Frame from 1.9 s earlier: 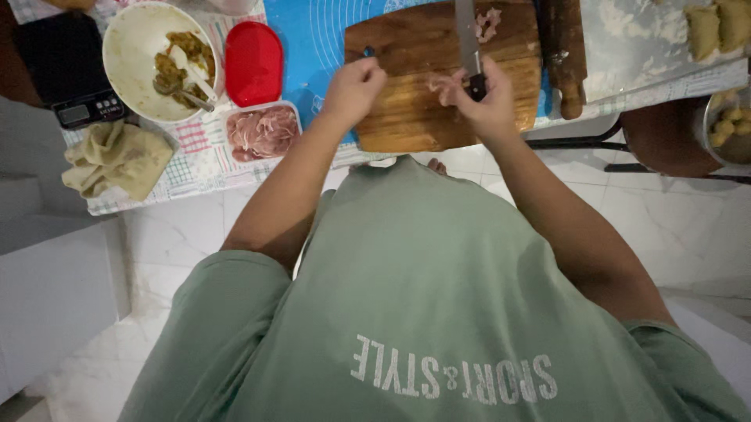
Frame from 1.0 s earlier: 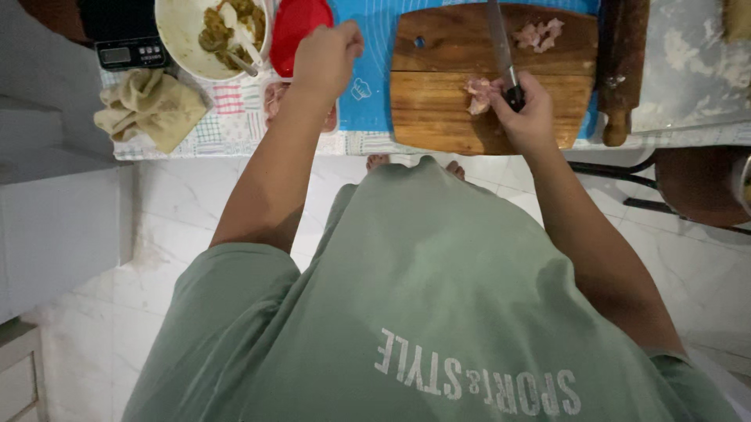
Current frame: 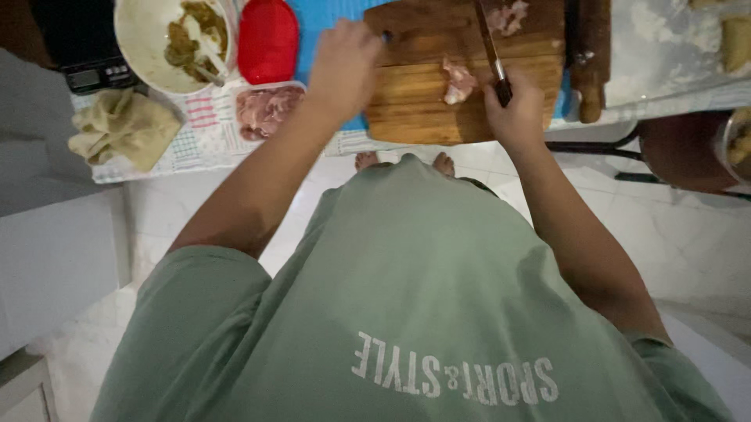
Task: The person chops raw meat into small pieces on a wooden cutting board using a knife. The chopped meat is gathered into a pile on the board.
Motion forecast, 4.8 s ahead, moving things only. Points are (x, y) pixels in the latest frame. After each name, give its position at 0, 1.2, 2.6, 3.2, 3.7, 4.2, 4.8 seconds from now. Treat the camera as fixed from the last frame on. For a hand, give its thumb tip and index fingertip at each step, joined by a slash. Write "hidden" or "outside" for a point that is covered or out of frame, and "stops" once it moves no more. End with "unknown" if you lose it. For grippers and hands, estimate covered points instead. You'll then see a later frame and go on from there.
kitchen knife with black handle: (492, 52) (494, 100) (499, 91) (479, 104) (470, 97) (476, 116) (477, 113)
pink chunk of raw meat: (459, 82) (448, 71) (473, 80) (467, 80) (458, 85) stops
left hand: (371, 68)/(375, 55) (443, 77)/(448, 58) (464, 87)/(474, 72) (465, 87)/(461, 81) (460, 90)/(461, 83) (454, 86)/(455, 70) (457, 88)/(453, 83)
right hand: (488, 88)/(493, 81) (495, 131)/(498, 140) (498, 124)/(507, 123) (480, 141)/(491, 143) (474, 134)/(480, 136) (481, 144)/(491, 150) (483, 144)/(496, 147)

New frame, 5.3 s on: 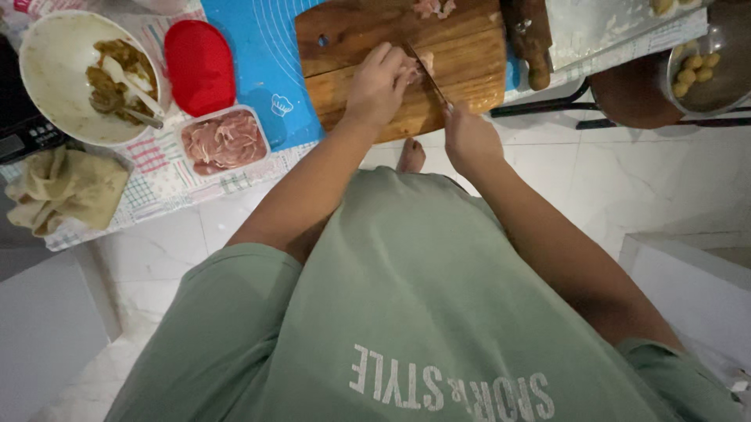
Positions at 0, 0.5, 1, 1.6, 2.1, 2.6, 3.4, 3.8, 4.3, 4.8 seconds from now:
kitchen knife with black handle: (435, 88) (439, 92) (443, 89) (423, 88) (406, 59) (427, 77) (437, 63) (448, 69) (415, 74) (396, 87)
pink chunk of raw meat: (412, 70) (410, 72) (403, 70) (379, 65) (381, 61) (383, 58) (379, 37) (359, 39) (335, 40) (327, 55)
left hand: (408, 73)/(401, 65) (402, 75)/(397, 65) (397, 71)/(394, 66) (386, 79)/(369, 49) (381, 78)/(383, 67) (381, 65)/(376, 60) (374, 59)/(374, 34) (385, 49)/(377, 30) (377, 64)/(371, 54) (358, 77)/(357, 71)
right hand: (446, 114)/(458, 118) (449, 116)/(460, 116) (451, 111)/(460, 113) (436, 109)/(445, 103) (422, 94)/(430, 87) (445, 119)/(452, 102) (451, 91)/(456, 87) (456, 98)/(468, 103) (431, 101)/(438, 99) (414, 115)/(422, 107)

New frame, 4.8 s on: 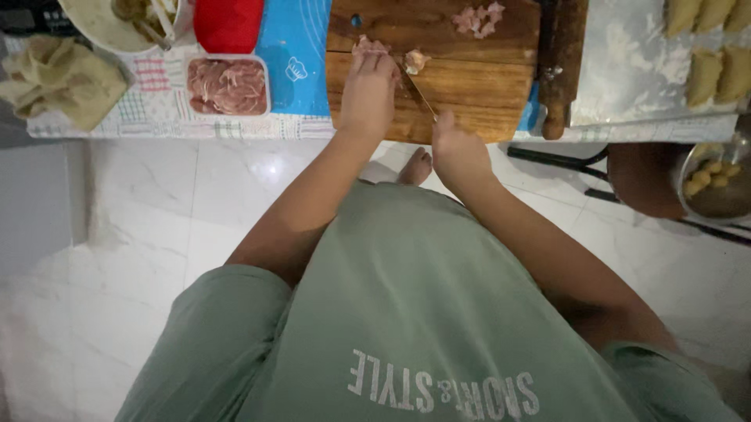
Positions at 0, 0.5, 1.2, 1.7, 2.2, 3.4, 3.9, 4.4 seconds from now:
kitchen knife with black handle: (424, 100) (421, 95) (432, 94) (414, 78) (401, 53) (417, 95) (426, 90) (501, 118)
small pale fatty piece of meat: (415, 61) (415, 61) (415, 61) (415, 61) (415, 61) (415, 61) (415, 61) (434, 65)
left hand: (390, 79)/(391, 72) (386, 83)/(380, 55) (402, 65)/(397, 54) (392, 72)/(392, 58) (393, 82)/(389, 76) (391, 77)/(388, 64) (385, 40)/(379, 36) (462, 18)/outside
right hand: (433, 131)/(443, 126) (431, 123)/(444, 121) (444, 123)/(457, 123) (424, 101)/(437, 98) (416, 84)/(427, 79) (427, 114)/(442, 108) (441, 122)/(454, 120) (499, 143)/(505, 152)

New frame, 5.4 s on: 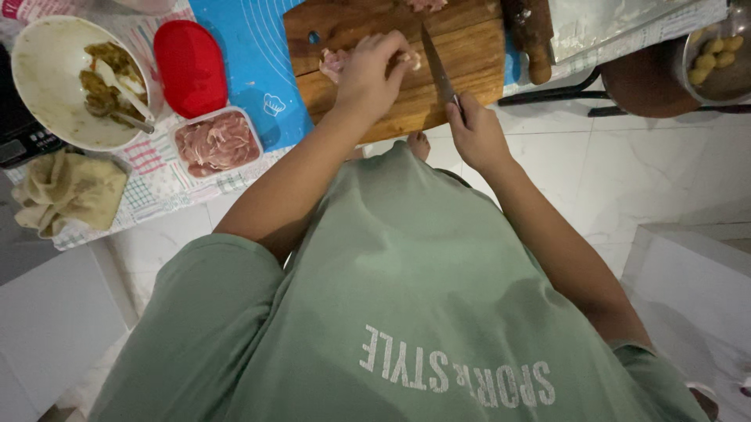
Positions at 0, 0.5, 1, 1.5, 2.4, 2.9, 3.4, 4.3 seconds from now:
kitchen knife with black handle: (442, 80) (446, 86) (440, 74) (425, 65) (417, 47) (421, 57) (423, 70) (412, 91)
small pale fatty piece of meat: (412, 60) (422, 46) (416, 65) (450, 94) (453, 91) (406, 61) (395, 72) (393, 77)
left hand: (410, 63)/(406, 55) (415, 50)/(416, 54) (415, 63)/(413, 59) (431, 104)/(436, 97) (452, 104)/(449, 92) (396, 67)/(401, 56) (388, 80)/(390, 77) (387, 84)/(391, 79)
right hand: (449, 105)/(460, 113) (450, 107)/(459, 114) (448, 104)/(459, 110) (449, 103)/(456, 89) (453, 100)/(469, 87) (443, 94)/(456, 65) (435, 100)/(443, 94) (428, 122)/(440, 126)

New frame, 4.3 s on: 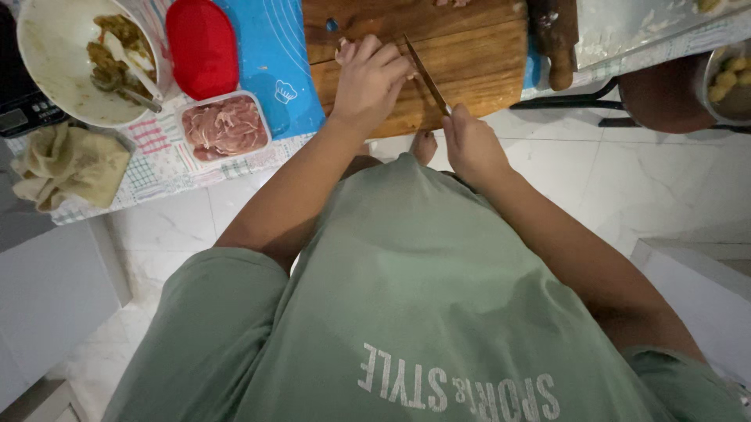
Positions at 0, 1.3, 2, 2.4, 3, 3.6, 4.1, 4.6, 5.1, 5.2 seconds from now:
kitchen knife with black handle: (432, 88) (433, 88) (441, 95) (436, 78) (444, 90) (441, 75) (428, 94) (423, 86) (420, 78) (427, 85)
small pale fatty piece of meat: (412, 70) (419, 61) (418, 58) (425, 56) (437, 73) (423, 63) (422, 63) (417, 54) (419, 58) (425, 66)
left hand: (406, 78)/(410, 73) (407, 75)/(414, 71) (407, 71)/(409, 70) (410, 71)/(411, 70) (411, 72)/(411, 71) (412, 73)/(411, 44) (407, 72)/(408, 53) (406, 75)/(410, 58) (405, 77)/(408, 64) (404, 76)/(405, 64)
right hand: (446, 120)/(458, 125) (444, 111)/(453, 106) (454, 121)/(464, 115) (447, 104)/(455, 102) (456, 111)/(466, 109) (448, 102)/(455, 112) (432, 119)/(442, 128) (429, 115)/(438, 117) (428, 108)/(437, 111) (433, 115)/(444, 116)

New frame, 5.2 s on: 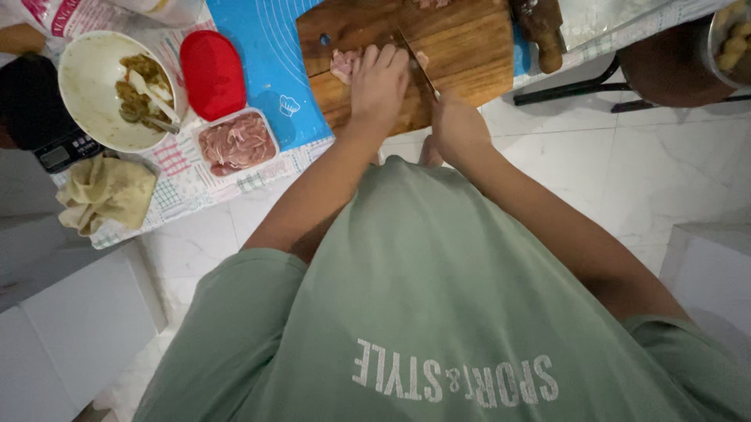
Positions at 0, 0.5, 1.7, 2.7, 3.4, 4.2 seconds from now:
kitchen knife with black handle: (426, 77) (466, 64) (503, 75) (511, 72) (508, 64) (457, 57)
small pale fatty piece of meat: (422, 60) (455, 32) (463, 35) (470, 54) (471, 42) (342, 59)
left hand: (404, 73)/(403, 60) (400, 66)/(397, 60) outside (458, 64)/(463, 52) (466, 50)/(463, 46) (339, 69)/(335, 70)
right hand: (436, 107)/(446, 107) (474, 102)/(483, 105) (507, 100)/(506, 120) (522, 99)/(527, 114) (519, 90)/(526, 105) (476, 79)/(480, 87)

